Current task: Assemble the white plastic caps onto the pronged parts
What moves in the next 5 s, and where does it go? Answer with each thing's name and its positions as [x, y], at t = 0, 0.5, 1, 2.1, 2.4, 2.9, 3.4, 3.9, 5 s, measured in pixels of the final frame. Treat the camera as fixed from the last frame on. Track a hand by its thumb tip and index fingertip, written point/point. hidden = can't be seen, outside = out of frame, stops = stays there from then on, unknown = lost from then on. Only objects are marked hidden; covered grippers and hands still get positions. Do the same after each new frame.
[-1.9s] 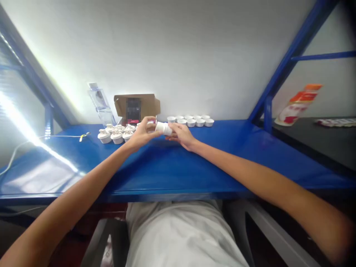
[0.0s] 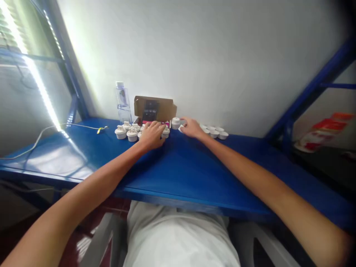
white pronged part: [165, 133] [171, 137] [176, 142] [174, 139] [177, 134] [178, 134] [180, 139] [187, 133] [174, 129]
white plastic cap: [182, 128] [187, 137] [181, 133] [185, 138] [187, 136] [189, 134] [188, 139] [196, 134] [175, 122]
left hand: [165, 137]/[167, 128] [172, 140]/[173, 132] [178, 146]/[179, 128] [179, 130]/[179, 139] [182, 137]/[180, 132] [181, 125]/[176, 136] [179, 128]/[174, 142] [190, 139]/[189, 127] [160, 123]/[158, 127]
right hand: [181, 130]/[178, 123] [190, 143]/[182, 135] [182, 138]/[178, 130] [182, 146]/[179, 136] [182, 135]/[181, 137] [182, 141]/[181, 130] [181, 140]/[181, 139] [193, 123]/[193, 137] [174, 124]/[176, 123]

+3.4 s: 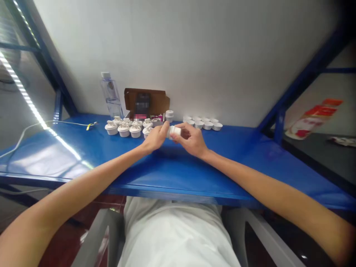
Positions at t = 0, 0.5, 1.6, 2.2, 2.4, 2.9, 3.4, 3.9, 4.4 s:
white pronged part: [170, 132] [177, 125] [166, 122] stops
white plastic cap: [177, 132] [186, 126] [167, 115] stops
white pronged part: [147, 132] [147, 132] [147, 132] [154, 136] [155, 136] [161, 137] [165, 138] [164, 130] [166, 130]
white plastic cap: hidden hidden hidden hidden hidden [176, 126] [168, 132] [173, 130] [176, 131]
left hand: [171, 121]/[166, 135] [182, 131]/[180, 119] [151, 117]/[149, 121] [158, 137]/[158, 131] [159, 140]/[161, 133] [164, 141]/[166, 130] [169, 143]/[169, 134] [169, 137]/[166, 128] [171, 134]/[170, 128]
right hand: [173, 133]/[173, 132] [185, 115]/[185, 130] [166, 118]/[169, 116] [185, 127]/[182, 121] [187, 129]/[182, 121] [178, 122]/[179, 117] [172, 136]/[169, 127] [173, 137]/[170, 127] [173, 130]/[172, 130]

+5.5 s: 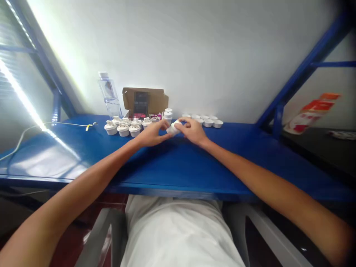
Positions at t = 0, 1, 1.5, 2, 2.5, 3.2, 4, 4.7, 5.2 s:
white pronged part: [171, 131] [176, 117] stops
white plastic cap: [177, 126] [176, 112] stops
white pronged part: [135, 131] [134, 133] [158, 135] [166, 136] [169, 130] [169, 130] [170, 131] [178, 138] [175, 129]
white plastic cap: hidden [179, 124] [182, 133] [170, 130] [178, 130] [178, 131] [179, 133] [184, 139] [180, 131]
left hand: [172, 135]/[170, 129] [140, 132]/[145, 122] [161, 134]/[164, 124] [173, 145]/[172, 132] [173, 139]/[171, 129] [174, 137]/[170, 128] [177, 137]/[172, 129] [174, 129]/[178, 136] [173, 122]/[173, 127]
right hand: [175, 125]/[177, 123] [180, 122]/[176, 117] [185, 128]/[181, 129] [173, 136]/[169, 126] [178, 138]/[176, 127] [176, 129]/[175, 130] [177, 127]/[175, 133] [181, 122]/[174, 126] [178, 117]/[174, 131]

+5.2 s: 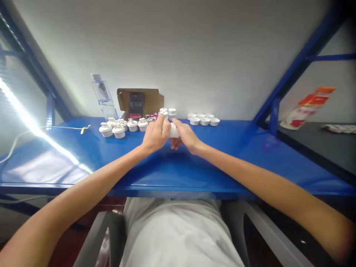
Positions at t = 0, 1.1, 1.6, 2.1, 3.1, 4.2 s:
white pronged part: [170, 130] [163, 127] [164, 127] [164, 128] [165, 124] [169, 126]
left hand: [168, 122]/[169, 127] [160, 119]/[161, 128] [161, 118]/[161, 127] [162, 117]/[161, 127] [168, 117]/[165, 124] [176, 130]/[175, 124]
right hand: [172, 117]/[169, 131] [166, 137]/[166, 125] [166, 137]/[168, 125] [165, 138]/[169, 125] [170, 134]/[173, 123] [180, 115]/[180, 128]

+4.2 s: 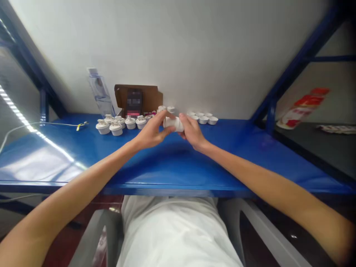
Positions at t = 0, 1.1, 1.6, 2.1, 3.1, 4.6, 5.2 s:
white plastic cap: [179, 125] [179, 124] [179, 123] [180, 124] [178, 121] [171, 114] [172, 113]
white pronged part: [116, 129] [116, 129] [116, 129] [116, 129] [116, 129] [115, 131] [133, 135]
left hand: [176, 129]/[175, 122] [176, 123]/[172, 123] [175, 122]/[172, 121] [174, 119]/[169, 125] [175, 124]/[170, 118] [132, 123]/[124, 119] [139, 137]/[141, 130]
right hand: [180, 113]/[179, 127] [183, 113]/[181, 127] [182, 116]/[179, 123] [179, 125]/[174, 118] [182, 117]/[177, 122] [172, 116]/[175, 112] [179, 128]/[176, 126]

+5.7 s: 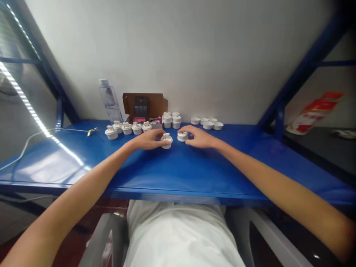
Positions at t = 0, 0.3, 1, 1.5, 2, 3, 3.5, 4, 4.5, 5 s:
white pronged part: [166, 141] [168, 142] [166, 136] [166, 138] [174, 138] [181, 134] [183, 122] stops
white plastic cap: [182, 136] [178, 129] [176, 136] [172, 138] [181, 138] [185, 129] [183, 115] stops
white pronged part: [111, 133] [111, 133] [111, 133] [111, 133] [111, 133] [111, 133] [111, 133] [116, 137] [165, 141] [174, 138]
white plastic cap: [195, 121] [195, 121] [195, 121] [195, 121] [195, 121] hidden hidden hidden [184, 135] [182, 134]
left hand: [170, 145]/[167, 139] [173, 149]/[171, 140] [171, 137]/[169, 137] [170, 127]/[166, 139] [179, 138]/[176, 137] [175, 143]/[173, 137] [122, 118]/[112, 115] [136, 129]/[131, 126] [165, 145]/[166, 136] [176, 144]/[175, 134]
right hand: [186, 140]/[177, 133] [179, 134]/[175, 126] [178, 142]/[174, 132] [173, 147]/[166, 139] [179, 128]/[177, 139] [182, 128]/[186, 125] [184, 117]/[185, 118] unknown

